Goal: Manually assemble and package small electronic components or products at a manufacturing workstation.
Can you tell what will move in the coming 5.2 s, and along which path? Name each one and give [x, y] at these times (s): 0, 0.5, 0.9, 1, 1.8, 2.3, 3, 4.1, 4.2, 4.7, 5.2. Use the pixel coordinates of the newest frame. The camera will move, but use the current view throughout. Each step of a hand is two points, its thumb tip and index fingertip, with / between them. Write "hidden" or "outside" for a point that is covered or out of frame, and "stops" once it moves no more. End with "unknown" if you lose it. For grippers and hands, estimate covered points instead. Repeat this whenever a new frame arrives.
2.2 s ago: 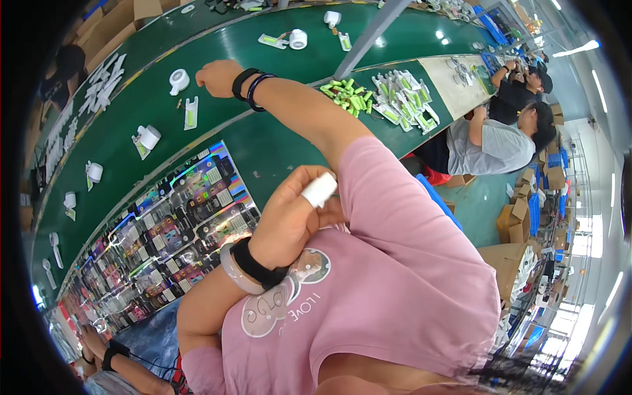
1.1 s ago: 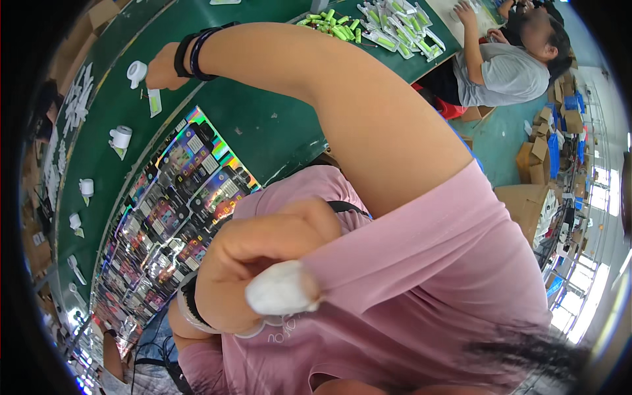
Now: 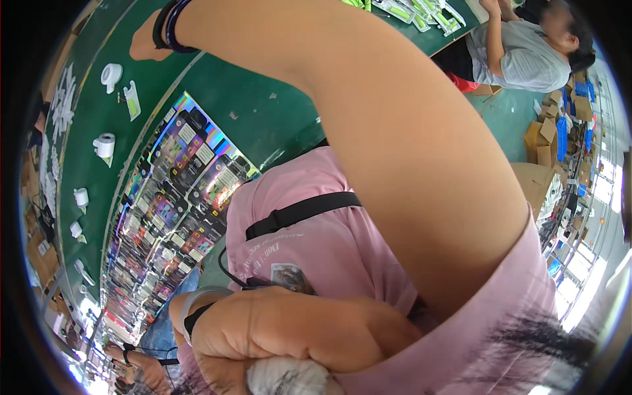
left hand: outside/[368, 367] [196, 379]/[344, 384] [87, 302]/[154, 333] [72, 296]/[114, 318] [109, 317]/[206, 354] [162, 247]/[333, 276] [172, 244]/[334, 255] outside/[431, 373] [197, 378]/[436, 356] [163, 298]/[441, 336] [131, 222]/[344, 205]
right hand: [160, 47]/[154, 49] [158, 55]/[153, 56] [159, 53]/[153, 55] [159, 54]/[153, 56] [149, 72]/[148, 70] [152, 79]/[151, 77] [175, 85]/[172, 83] [176, 84]/[174, 86] [177, 83]/[176, 83] [172, 91]/[170, 91] [182, 94]/[180, 95]

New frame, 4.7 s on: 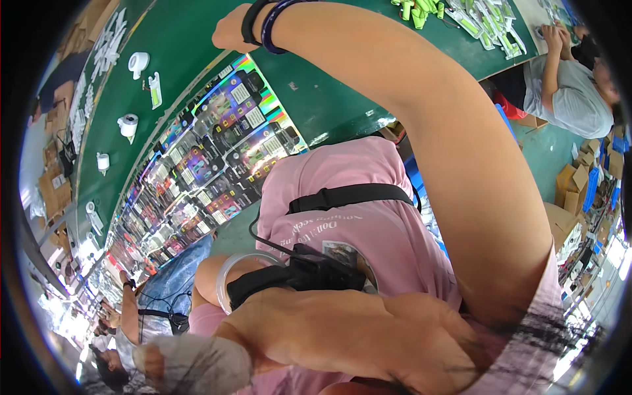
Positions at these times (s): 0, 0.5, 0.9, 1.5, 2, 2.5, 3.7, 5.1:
white mini fan assembly with green battery: [145, 76] [145, 76] [145, 76] [145, 76] [145, 76] [145, 76] [189, 237] [109, 223]
left hand: [263, 219]/[496, 329] [198, 131]/[467, 176] unknown
right hand: [245, 38]/[242, 39] [253, 45]/[250, 46] [259, 47]/[258, 45] [272, 80]/[272, 83] [228, 101]/[227, 101] [229, 115]/[229, 115] [242, 158]/[247, 159] [241, 142]/[223, 140]

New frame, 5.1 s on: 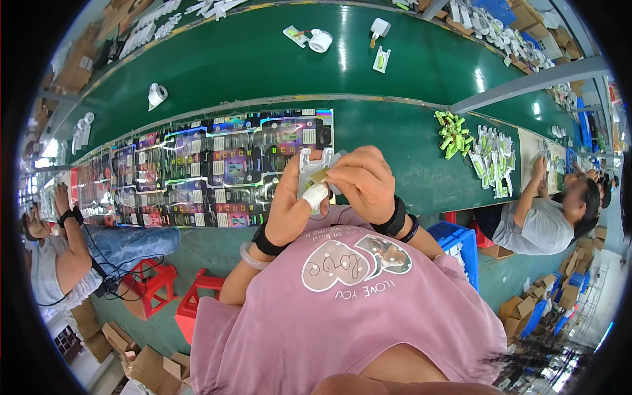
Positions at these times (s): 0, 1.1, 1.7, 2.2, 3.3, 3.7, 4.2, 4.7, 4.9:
white mini fan assembly with green battery: [318, 172] [310, 176] [246, 86] [216, 68] [185, 79] stops
white mini fan assembly with green battery: [311, 39] [311, 39] [311, 39] [282, 60] [311, 178] [287, 161] [298, 163] [300, 158] [300, 158]
left hand: [321, 188]/[320, 153] [315, 184]/[320, 163] [242, 82]/[249, 81] [240, 79]/[211, 72] [305, 170]/[293, 136] [285, 156]/[292, 143] [303, 172]/[294, 142] [304, 176]/[302, 143] [305, 177]/[304, 144]
right hand: [331, 181]/[333, 173] [327, 184]/[325, 181] [294, 65]/[291, 52] [282, 51]/[285, 54] [333, 167]/[321, 165] [318, 145]/[317, 138] [318, 160]/[317, 154] [315, 167]/[315, 160] [316, 168]/[314, 161]

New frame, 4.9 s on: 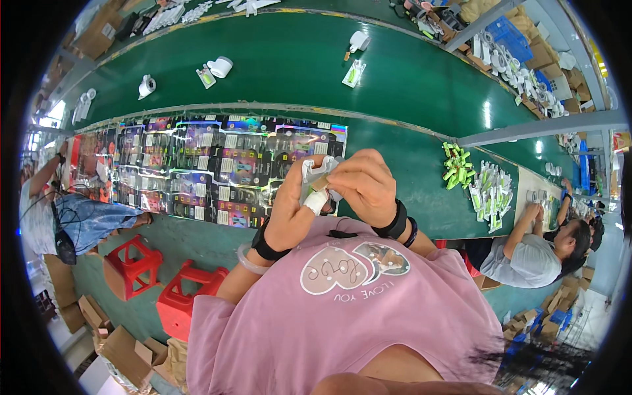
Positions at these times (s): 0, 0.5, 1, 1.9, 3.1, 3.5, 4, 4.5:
white mini fan assembly with green battery: [321, 174] [321, 173] [322, 177] [299, 100] [267, 54] stops
white mini fan assembly with green battery: [355, 56] [355, 56] [355, 56] [355, 56] [326, 134] [342, 150] [341, 168] [331, 163]
left hand: [320, 192]/[324, 160] [321, 195]/[325, 162] [326, 192]/[326, 163] [301, 111]/[301, 103] [324, 156]/[327, 139] [320, 164]/[317, 139] [332, 172]/[330, 152] [318, 165]/[325, 152]
right hand: [331, 184]/[333, 178] [330, 183]/[333, 177] [331, 187]/[335, 181] [335, 92]/[334, 84] [331, 138]/[328, 127] [345, 153]/[348, 144] [350, 160]/[353, 149] [349, 166]/[348, 153]

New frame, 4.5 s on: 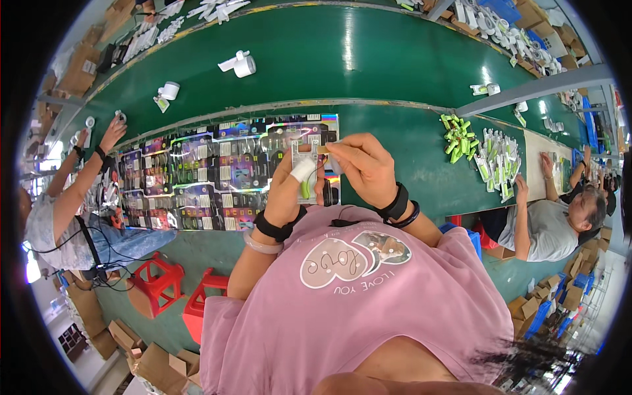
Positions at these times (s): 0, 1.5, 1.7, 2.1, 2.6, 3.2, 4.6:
white mini fan assembly with green battery: [310, 162] [318, 163] [319, 164] [321, 167] [291, 110] [291, 90] [291, 90]
left hand: [306, 161]/[313, 147] [322, 175]/[324, 146] [322, 174]/[324, 146] [315, 172]/[321, 154] [276, 94]/[283, 88] [315, 135]/[324, 133] [454, 258]/[450, 257]
right hand: [338, 158]/[334, 145] [330, 171]/[332, 166] [329, 172]/[331, 168] [329, 182]/[328, 176] [347, 174]/[348, 163] [347, 214]/[354, 208] [424, 320]/[419, 326]

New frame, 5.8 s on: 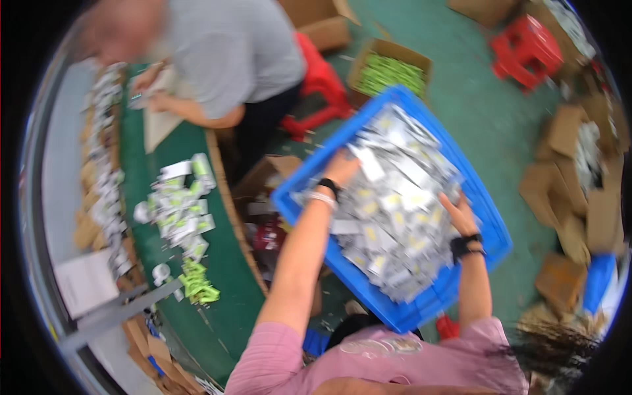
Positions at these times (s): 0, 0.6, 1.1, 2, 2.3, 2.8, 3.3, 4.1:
bunch of white plastic handle covers: [415, 207] [407, 200] [413, 198] [431, 216] [434, 216] [266, 321] [273, 337] [276, 348]
left hand: [354, 161]/[338, 149] [398, 190]/[379, 171] [401, 191]/[380, 170] [422, 222]/[413, 201] [417, 228]/[401, 204] [247, 353]/[237, 337] [259, 355]/[260, 345] [285, 380]/[290, 376]
right hand: [436, 195]/[448, 187] [417, 202]/[429, 187] [420, 196]/[432, 185] [438, 215]/[434, 207] [441, 220]/[433, 206] [241, 355]/[247, 336] [242, 364]/[253, 332] [203, 336]/[199, 330]

